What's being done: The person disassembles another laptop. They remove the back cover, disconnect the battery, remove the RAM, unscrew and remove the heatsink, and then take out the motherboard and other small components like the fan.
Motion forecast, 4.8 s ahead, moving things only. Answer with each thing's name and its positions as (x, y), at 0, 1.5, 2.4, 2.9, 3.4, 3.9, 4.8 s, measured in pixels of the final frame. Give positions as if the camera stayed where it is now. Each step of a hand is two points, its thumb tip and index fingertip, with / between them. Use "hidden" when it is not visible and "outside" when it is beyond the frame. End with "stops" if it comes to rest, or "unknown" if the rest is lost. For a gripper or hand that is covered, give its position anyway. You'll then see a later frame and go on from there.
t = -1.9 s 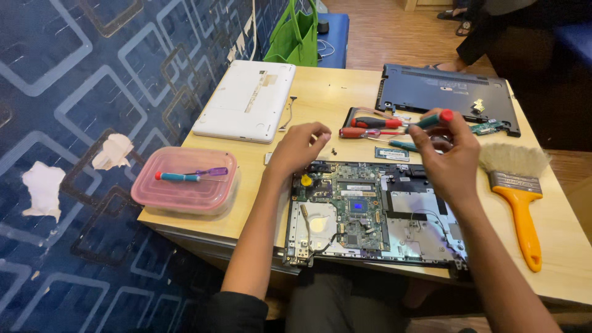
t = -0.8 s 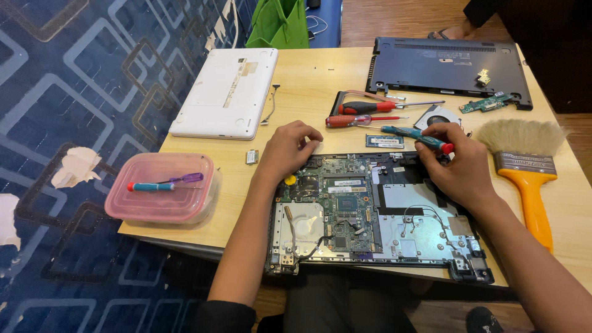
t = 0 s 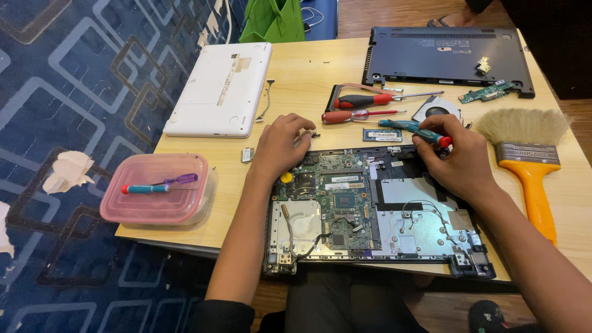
teal precision screwdriver with red cap: (426, 135) (425, 136) (426, 136) (426, 135) (405, 151) stops
left hand: (306, 135)/(314, 132) (301, 128)/(297, 133) (298, 138)/(298, 130) (299, 124)/(296, 125) (330, 129)/(331, 132) (335, 133)/(339, 135) (335, 134)/(340, 135)
right hand: (417, 140)/(424, 127) (417, 140)/(424, 127) (418, 141)/(425, 128) (417, 140)/(425, 126) (403, 159)/(413, 144) (400, 161)/(410, 144) (398, 162)/(409, 143)

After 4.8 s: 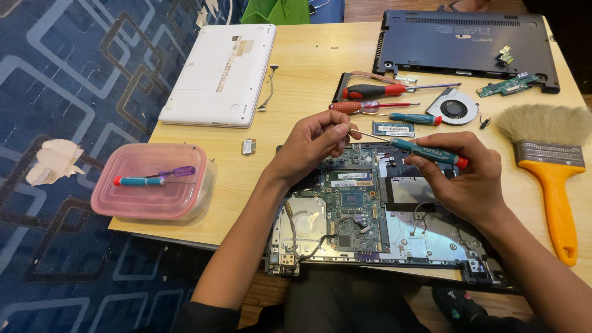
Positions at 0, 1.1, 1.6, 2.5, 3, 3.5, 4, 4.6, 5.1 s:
teal precision screwdriver with red cap: (418, 150) (413, 150) (412, 151) (410, 155) (408, 153) (409, 154) (458, 123) (378, 206) (365, 215)
left hand: (346, 129)/(351, 130) (345, 129)/(350, 131) (345, 128)/(349, 132) (348, 130)/(352, 133) (347, 128)/(351, 128) (348, 130)/(352, 133) (297, 96)/(302, 102) (331, 130)/(327, 131) (329, 131)/(325, 131)
right hand: (412, 161)/(426, 141) (412, 162)/(423, 144) (412, 161)/(423, 143) (406, 166)/(419, 147) (406, 164)/(418, 146) (407, 163)/(420, 148) (448, 127)/(447, 118) (369, 216)/(366, 202) (357, 225)/(356, 211)

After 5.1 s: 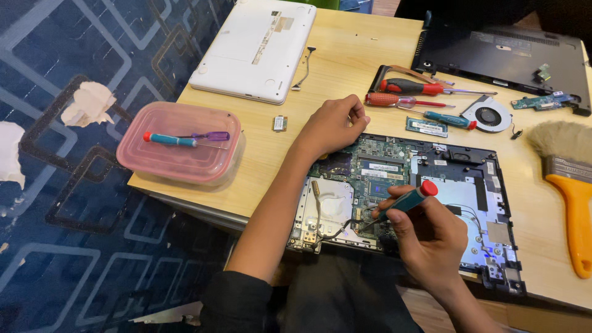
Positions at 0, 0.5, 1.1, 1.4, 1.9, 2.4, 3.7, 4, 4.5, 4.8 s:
teal precision screwdriver with red cap: (402, 203) (401, 204) (379, 205) (367, 212) hidden hidden hidden hidden hidden hidden
left hand: (365, 119)/(360, 119) (365, 119)/(360, 119) (364, 119)/(360, 118) (391, 131)/(419, 126) (477, 250)/(468, 186) (445, 223)/(451, 166) (468, 212)/(463, 167) (455, 207)/(451, 165) (457, 225)/(461, 185) (468, 233)/(471, 191)
right hand: (394, 211)/(391, 199) (391, 212)/(389, 206) (366, 217)/(374, 195) (344, 224)/(362, 210) (399, 221)/(387, 222) (392, 225)/(375, 218) (392, 219)/(379, 209) (385, 218)/(371, 208) (385, 219)/(376, 218) (387, 216)/(378, 216)

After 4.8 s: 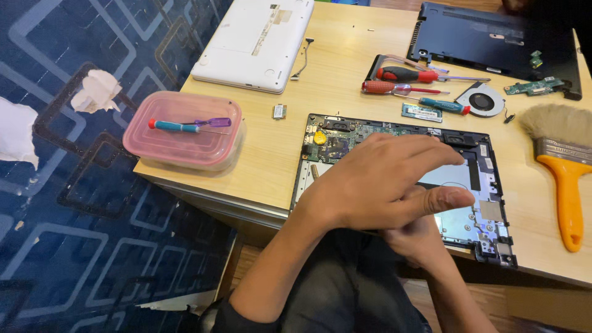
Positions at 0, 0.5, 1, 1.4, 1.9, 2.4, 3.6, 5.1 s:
teal precision screwdriver with red cap: hidden hidden hidden hidden hidden hidden (542, 193) (522, 198)
left hand: (459, 200)/(463, 167) (446, 183)/(443, 151) (449, 186)/(447, 154) (449, 185)/(449, 155) (445, 186)/(441, 155) (441, 203)/(434, 167) (337, 119)/(340, 118) (329, 99)/(336, 94)
right hand: (386, 200)/(377, 199) (381, 200)/(373, 200) (378, 198)/(374, 198) (379, 198)/(378, 197) (380, 203)/(380, 200) (375, 200)/(376, 194) (531, 200)/(543, 185) (515, 206)/(521, 190)

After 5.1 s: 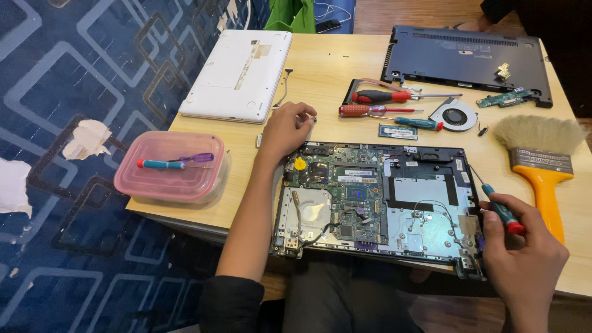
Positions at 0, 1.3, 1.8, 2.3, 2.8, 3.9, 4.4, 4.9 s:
left hand: (309, 122)/(315, 117) (308, 108)/(310, 115) (309, 113)/(316, 111) (307, 118)/(311, 122) (312, 121)/(319, 119) (308, 114)/(313, 116) (297, 100)/(303, 104) (294, 107)/(297, 112)

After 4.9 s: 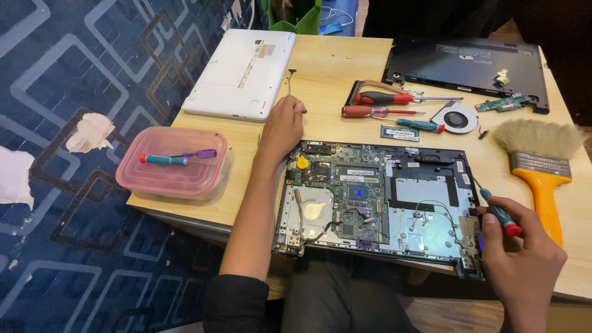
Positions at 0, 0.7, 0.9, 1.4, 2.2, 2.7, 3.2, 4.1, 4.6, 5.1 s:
teal precision screwdriver with red cap: (496, 207) (496, 208) (496, 208) (496, 207) (494, 208) (494, 208) (494, 208) (400, 168) (401, 171) (397, 172)
left hand: (297, 106)/(300, 111) (302, 129)/(307, 130) (306, 131)/(309, 132) (309, 125)/(308, 129) (307, 128)/(305, 131) (302, 125)/(300, 127) (297, 109)/(295, 118) (344, 134)/(344, 140) (348, 143)/(346, 139) (347, 145)/(346, 141)
right hand: (491, 216)/(495, 201) (491, 215)/(495, 200) (490, 215)/(495, 199) (491, 215)/(495, 199) (488, 214)/(494, 200) (488, 214)/(491, 200) (487, 215)/(492, 200) (409, 178)/(407, 164) (411, 180)/(406, 168) (406, 179)/(403, 167)

